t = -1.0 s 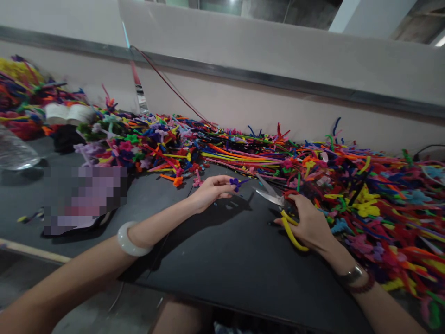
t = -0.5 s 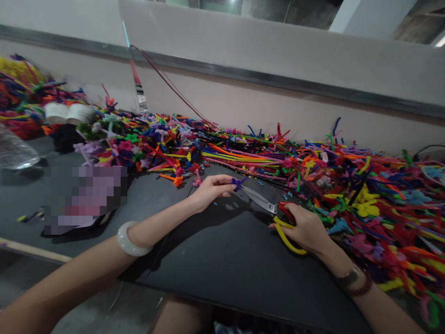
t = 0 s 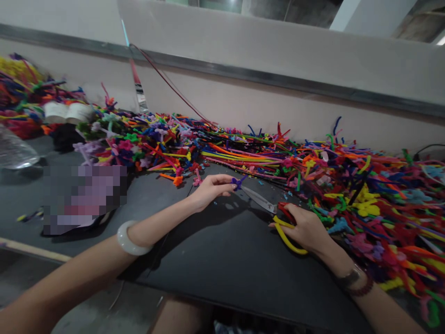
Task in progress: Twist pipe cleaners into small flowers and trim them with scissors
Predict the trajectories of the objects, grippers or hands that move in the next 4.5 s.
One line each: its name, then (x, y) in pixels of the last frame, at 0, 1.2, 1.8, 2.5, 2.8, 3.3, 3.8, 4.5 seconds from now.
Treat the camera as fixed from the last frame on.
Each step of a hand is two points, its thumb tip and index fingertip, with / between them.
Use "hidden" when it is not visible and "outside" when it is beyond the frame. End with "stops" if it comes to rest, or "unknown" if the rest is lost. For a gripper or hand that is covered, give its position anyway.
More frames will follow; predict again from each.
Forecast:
purple pipe cleaner flower: (238, 184) (238, 195) (238, 197) (236, 197) (235, 198) (238, 188) stops
scissors with red and yellow handles: (275, 212) (283, 207) (285, 206) (280, 209) (280, 210) (289, 203) (278, 210) (277, 213)
left hand: (236, 187)/(238, 183) (233, 192)/(235, 192) (233, 194)/(238, 193) (236, 194)/(232, 194) (236, 194)/(231, 194) (236, 192)/(236, 187) (234, 190)/(237, 180) (235, 191)/(236, 184)
right hand: (273, 222)/(281, 212) (289, 213)/(292, 201) (293, 212)/(292, 202) (284, 218)/(290, 204) (286, 218)/(291, 205) (283, 212)/(292, 199) (277, 222)/(283, 206) (276, 226)/(280, 210)

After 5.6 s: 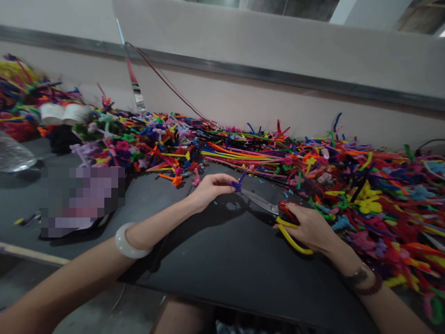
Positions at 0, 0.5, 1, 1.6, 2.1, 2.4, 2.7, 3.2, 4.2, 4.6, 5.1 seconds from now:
purple pipe cleaner flower: (237, 186) (238, 187) (236, 194) (235, 199) (235, 200) (235, 200) (236, 198) (235, 197) (240, 199) (238, 190) (237, 189)
scissors with red and yellow handles: (277, 212) (287, 201) (286, 204) (284, 207) (284, 208) (284, 207) (295, 198) (283, 207) (287, 201) (281, 207) (281, 208)
left hand: (236, 190)/(237, 183) (236, 186)/(237, 183) (235, 188)/(237, 189) (237, 193)/(238, 196) (236, 193)/(237, 196) (236, 193)/(237, 196) (235, 193)/(238, 194) (235, 193)/(239, 194) (236, 198)/(240, 195) (235, 194)/(237, 188) (235, 193)/(237, 188)
right hand: (276, 226)/(282, 212) (282, 212)/(290, 197) (292, 211)/(298, 199) (292, 214)/(294, 202) (292, 214)/(295, 202) (294, 212)/(295, 202) (296, 205)/(300, 194) (289, 213)/(295, 204) (287, 210)/(292, 197) (282, 217)/(289, 202) (281, 218)/(289, 204)

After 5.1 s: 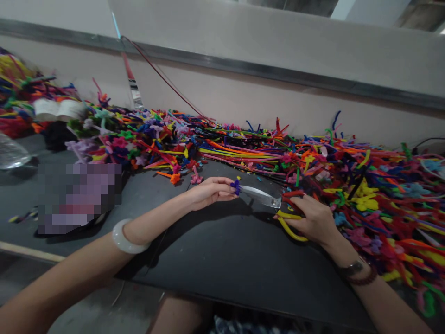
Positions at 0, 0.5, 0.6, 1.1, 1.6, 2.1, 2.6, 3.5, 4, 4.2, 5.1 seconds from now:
scissors with red and yellow handles: (280, 205) (286, 199) (288, 196) (283, 202) (281, 204) (283, 204) (284, 200) (278, 209) (278, 209) (282, 206) (277, 211)
right hand: (279, 215)/(287, 201) (281, 208)/(290, 198) (282, 204)/(292, 193) (290, 209)/(295, 197) (290, 209)/(291, 200) (289, 207)/(291, 199) (282, 209)/(288, 195) (277, 220)/(281, 205) (277, 220)/(282, 207) (278, 218)/(284, 205) (276, 223)/(282, 210)

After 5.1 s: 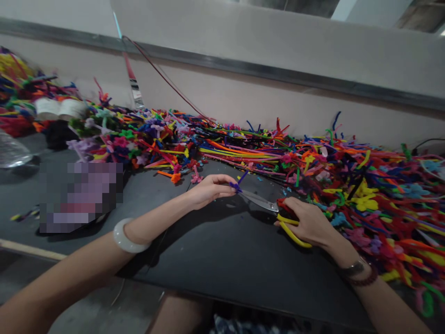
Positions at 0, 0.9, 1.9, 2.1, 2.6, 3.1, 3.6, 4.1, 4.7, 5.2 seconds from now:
scissors with red and yellow handles: (277, 211) (280, 207) (277, 209) (284, 207) (289, 220) (289, 223) (288, 225) (286, 225) (286, 224) (290, 218)
left hand: (235, 191)/(236, 184) (234, 190)/(235, 184) (235, 188)/(236, 183) (236, 186)/(236, 181) (238, 185)/(239, 186) (239, 188)/(238, 189) (240, 189)/(239, 191) (241, 190)/(240, 191) (240, 189)/(238, 191) (237, 182)/(234, 181)
right hand: (275, 223)/(282, 209) (278, 219)/(285, 210) (275, 221)/(282, 209) (280, 217)/(287, 213) (288, 228)/(297, 237) (287, 236)/(301, 236) (286, 236)/(300, 236) (286, 237)/(298, 237) (284, 235)/(297, 236) (293, 230)/(294, 232)

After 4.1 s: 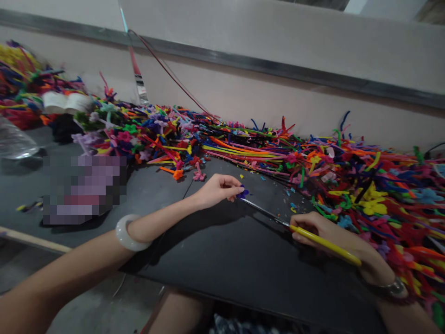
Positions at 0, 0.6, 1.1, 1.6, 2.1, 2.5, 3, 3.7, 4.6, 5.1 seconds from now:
purple pipe cleaner flower: (243, 193) (243, 191) (240, 181) (239, 181) (239, 182) (237, 176) (237, 176) (241, 181) (242, 181) (240, 178)
scissors with red and yellow handles: (290, 226) (289, 226) (295, 220) (290, 201) (296, 193) (288, 203) (290, 201) (284, 210) stops
left hand: (244, 189)/(243, 191) (243, 189)/(241, 190) (240, 181)/(237, 180) (241, 184)/(237, 181) (241, 184)/(237, 181) (238, 180)/(236, 175) (238, 180)/(237, 175) (241, 185)/(241, 181) (241, 184)/(241, 181) (239, 180)/(241, 177)
right hand: (289, 239)/(302, 240) (287, 237)/(301, 238) (297, 232)/(298, 234) (288, 213)/(300, 209) (293, 205)/(303, 187) (294, 210)/(299, 196) (291, 213)/(295, 200) (283, 226)/(288, 210) (284, 225)/(292, 216) (283, 224)/(291, 214)

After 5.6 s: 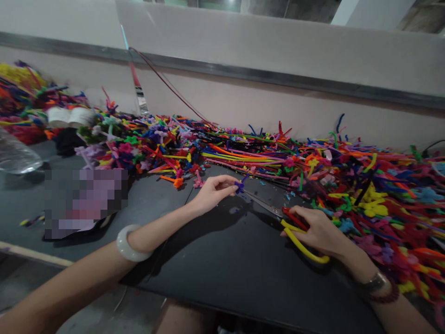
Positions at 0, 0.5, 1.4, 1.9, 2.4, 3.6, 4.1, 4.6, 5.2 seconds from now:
purple pipe cleaner flower: (240, 186) (238, 186) (243, 196) (244, 196) (244, 196) (240, 189) (237, 185) (239, 186) (241, 188)
scissors with red and yellow handles: (283, 216) (293, 217) (291, 230) (291, 231) (290, 231) (292, 226) (287, 214) (288, 215) (285, 218)
left hand: (239, 188)/(240, 184) (236, 185)/(240, 182) (242, 194)/(243, 193) (242, 195)/(242, 194) (242, 196)/(242, 195) (241, 190)/(239, 188) (236, 186)/(236, 182) (237, 190)/(238, 184) (239, 193)/(238, 188)
right hand: (282, 233)/(292, 223) (293, 229)/(296, 229) (294, 247)/(299, 246) (291, 245)/(299, 244) (290, 246)/(298, 243) (290, 238)/(303, 240) (291, 224)/(296, 215) (287, 228)/(288, 218) (284, 233)/(292, 226)

